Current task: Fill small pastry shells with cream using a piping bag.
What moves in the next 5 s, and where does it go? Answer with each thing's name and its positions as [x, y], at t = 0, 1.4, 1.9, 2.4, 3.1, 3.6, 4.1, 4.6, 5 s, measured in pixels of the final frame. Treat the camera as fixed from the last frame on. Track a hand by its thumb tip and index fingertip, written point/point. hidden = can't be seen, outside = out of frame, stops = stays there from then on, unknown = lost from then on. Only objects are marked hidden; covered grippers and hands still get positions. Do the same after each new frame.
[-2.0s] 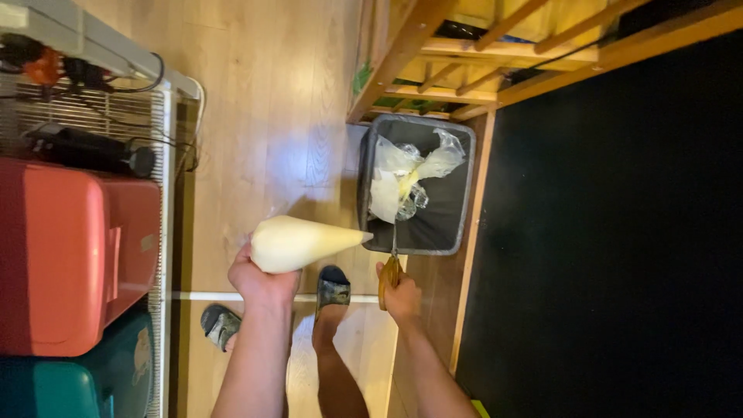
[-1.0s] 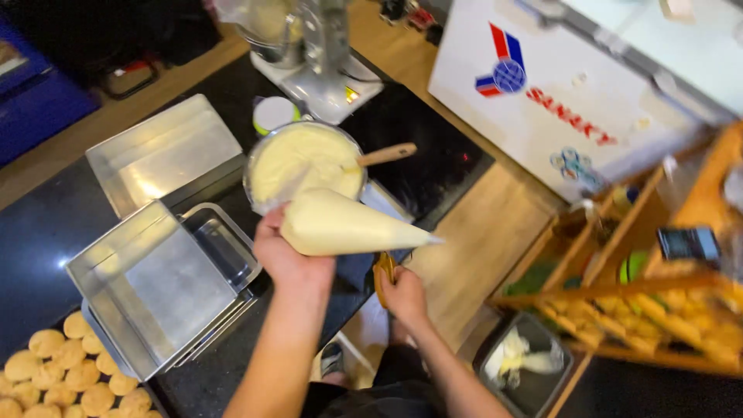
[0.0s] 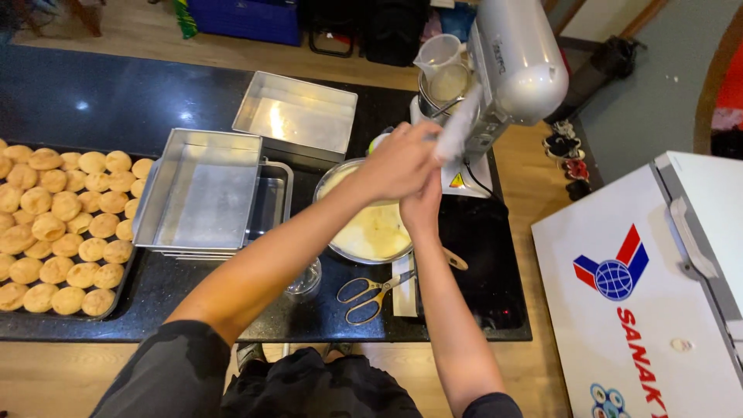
cream-filled piping bag: [427, 163] [451, 225] [458, 223] [463, 222] [422, 214] [406, 212] stops
small round pastry shell: [99, 302] [99, 302] [101, 283] [106, 283] [320, 185] [331, 190] [332, 197] [336, 198] [338, 198]
left hand: [440, 158]/[441, 154] [183, 194]/[168, 181] [100, 279]/[74, 273] [102, 275]/[81, 269] [296, 176]/[302, 164] [310, 186]/[321, 170] [322, 200]/[324, 178] [328, 201]/[331, 179] [331, 200]/[333, 179]
right hand: [399, 172]/[421, 148] [508, 236]/[485, 227] unknown

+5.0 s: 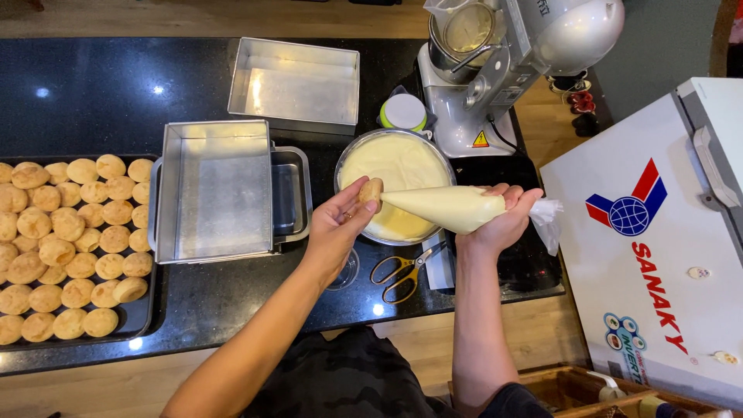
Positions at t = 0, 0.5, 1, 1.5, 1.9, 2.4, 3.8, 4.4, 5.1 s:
cream-filled piping bag: [453, 207] [452, 208] [452, 208] [453, 213] [456, 214] [458, 215] [463, 217] [464, 220] [497, 231]
small round pastry shell: [370, 194] [371, 194] [372, 195] [376, 197] [378, 196] [380, 197] [388, 202] [387, 205] [389, 209]
left hand: [373, 206]/[368, 178] [374, 207]/[369, 179] [375, 208]/[369, 180] [382, 210]/[372, 180] [384, 211]/[375, 182] [385, 210]/[375, 182] [391, 209]/[389, 192] [392, 213]/[389, 195] [393, 220]/[392, 198]
right hand: [542, 193]/[507, 207] [541, 192]/[506, 208] [539, 195]/[505, 210] [538, 198]/[505, 214] [539, 201]/[508, 216] [544, 204]/[511, 218] [549, 214]/[515, 223] [551, 216]/[516, 223] [592, 241]/[552, 241]

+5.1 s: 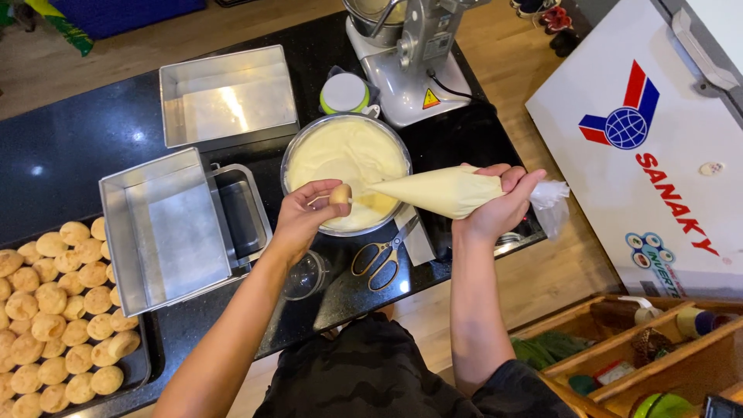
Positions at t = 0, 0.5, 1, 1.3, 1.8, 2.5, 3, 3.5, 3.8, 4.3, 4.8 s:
cream-filled piping bag: [447, 192] [423, 201] [423, 225] [440, 221] [379, 212] [448, 225] [425, 208] [396, 186] [374, 177] [337, 182] [324, 184]
small round pastry shell: [340, 197] [340, 191] [287, 200] [235, 213] [301, 204] [203, 220] [227, 260] stops
left hand: [343, 208]/[340, 186] [334, 193]/[337, 182] [276, 205]/[277, 193] [224, 219]/[225, 207] [284, 212]/[282, 195] [193, 225]/[186, 209] [214, 257]/[203, 254] [204, 263]/[193, 251] [97, 315]/[85, 320] [124, 343]/[98, 344] [126, 333]/[110, 334]
right hand: [547, 175]/[505, 187] [517, 198]/[479, 206] [498, 221]/[465, 227] [531, 224]/[491, 230] [475, 202]/[439, 213] [527, 229]/[485, 233] [519, 203]/[483, 213] [472, 166]/[443, 178] [436, 150]/[410, 170] [387, 134]/[372, 161] [367, 136]/[342, 148]

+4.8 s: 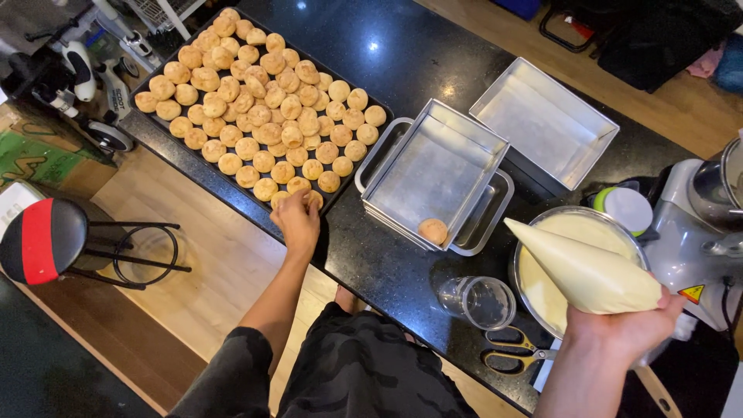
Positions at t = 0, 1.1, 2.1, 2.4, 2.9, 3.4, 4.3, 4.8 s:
cream-filled piping bag: [590, 274] [630, 313] [670, 339] [669, 344] [671, 348] [664, 357] [659, 360] [651, 364]
small round pastry shell: [311, 201] [512, 251] [551, 266] [553, 269] [559, 274] [567, 281] [570, 287] [526, 247]
left hand: [317, 201]/[309, 192] [517, 268]/[521, 230] [563, 285]/[567, 251] [567, 289]/[570, 255] [574, 292]/[575, 260] [583, 301]/[585, 273] [592, 303]/[589, 285] [540, 252]/[545, 239]
right hand: [689, 289]/[662, 279] outside/[739, 355] outside outside outside outside outside outside

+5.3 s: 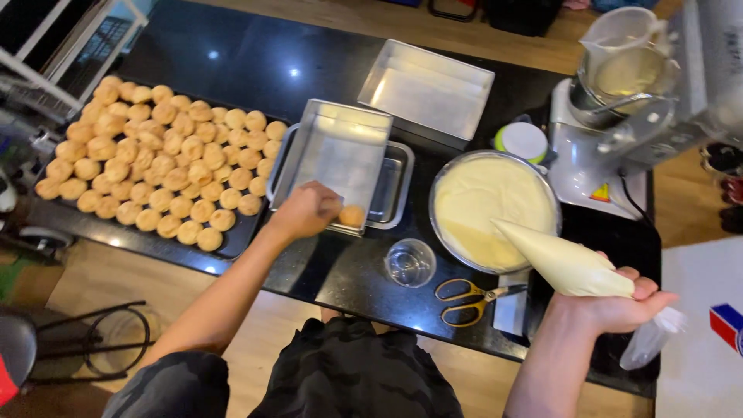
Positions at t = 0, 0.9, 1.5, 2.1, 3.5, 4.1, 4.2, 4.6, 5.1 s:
cream-filled piping bag: [567, 265] [557, 232] [484, 216] [489, 218] [515, 228] [539, 246] [542, 248] [571, 275] [556, 266]
small round pastry shell: [250, 204] [249, 197] [290, 183] [388, 194] [430, 205] [459, 214] [462, 216] [459, 209] [286, 191]
left hand: [333, 207]/[334, 198] [251, 197]/[243, 192] [277, 187]/[273, 171] [375, 202]/[384, 175] [428, 213]/[433, 189] [461, 221]/[465, 204] [464, 220]/[467, 205] [455, 211]/[460, 197] [295, 193]/[300, 174]
right hand: [676, 304]/[633, 297] [654, 249]/[613, 257] [581, 217]/[544, 210] [626, 223]/[566, 226] [669, 218]/[600, 237] [681, 270]/[621, 263] [683, 277]/[625, 270] [714, 330]/[654, 314] [685, 312]/[629, 299]

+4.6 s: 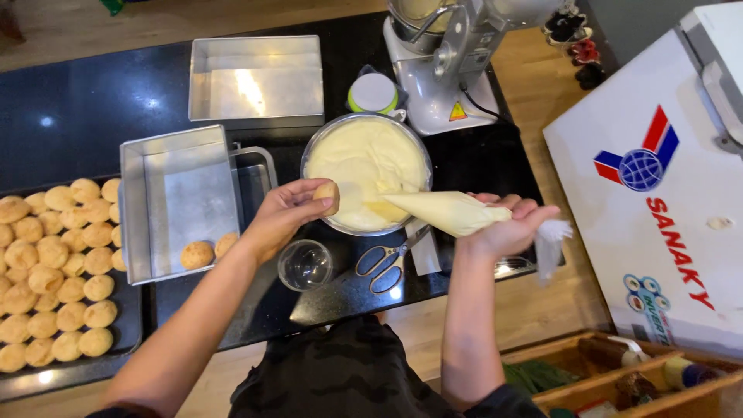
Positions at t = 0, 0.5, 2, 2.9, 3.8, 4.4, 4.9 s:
cream-filled piping bag: [450, 212] [438, 209] [364, 144] [433, 188] [429, 228] [455, 217] [384, 203]
small round pastry shell: [326, 197] [149, 254] [157, 263] stops
small round pastry shell: [120, 260] [120, 260] [120, 260] hidden [123, 254] [233, 200] [296, 192]
left hand: [323, 201]/[327, 184] [160, 251]/[159, 229] [368, 91]/[389, 124] [81, 231]/[75, 228] [129, 253]/[119, 249] [222, 206]/[224, 186] [279, 198]/[295, 178]
right hand: [564, 211]/[521, 217] [542, 205]/[500, 213] [351, 150]/[358, 112] [487, 156]/[468, 173] [511, 240]/[466, 226] [560, 236]/[510, 229] [488, 192]/[435, 202]

